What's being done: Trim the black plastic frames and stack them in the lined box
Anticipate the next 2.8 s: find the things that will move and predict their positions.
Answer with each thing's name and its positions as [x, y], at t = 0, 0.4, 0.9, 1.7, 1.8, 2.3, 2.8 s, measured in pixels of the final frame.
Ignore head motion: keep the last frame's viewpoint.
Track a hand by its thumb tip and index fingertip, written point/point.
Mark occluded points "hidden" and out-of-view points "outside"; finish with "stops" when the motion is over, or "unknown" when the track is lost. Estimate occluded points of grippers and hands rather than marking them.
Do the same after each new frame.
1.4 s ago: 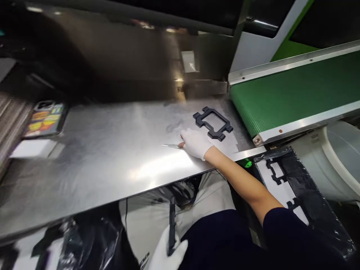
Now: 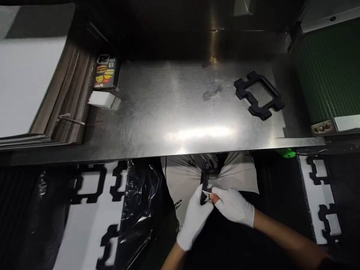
black plastic frame: [205, 183] [207, 183] [205, 182] [198, 180] [190, 184] [194, 198] [195, 198]
small metal trimming knife: [208, 194] [209, 194] [209, 192] [220, 172] [211, 181] [213, 208] [213, 208]
left hand: [212, 201]/[214, 193] [213, 199]/[214, 194] [212, 199]/[213, 195] [186, 192]/[189, 203] [192, 189]/[199, 190] [208, 210]/[204, 211] [211, 209]/[204, 210]
right hand: [212, 195]/[212, 201] [211, 195]/[206, 193] [211, 194]/[209, 200] [215, 177]/[214, 175] [205, 190]/[206, 184] [215, 209]/[220, 215] [215, 210]/[219, 212]

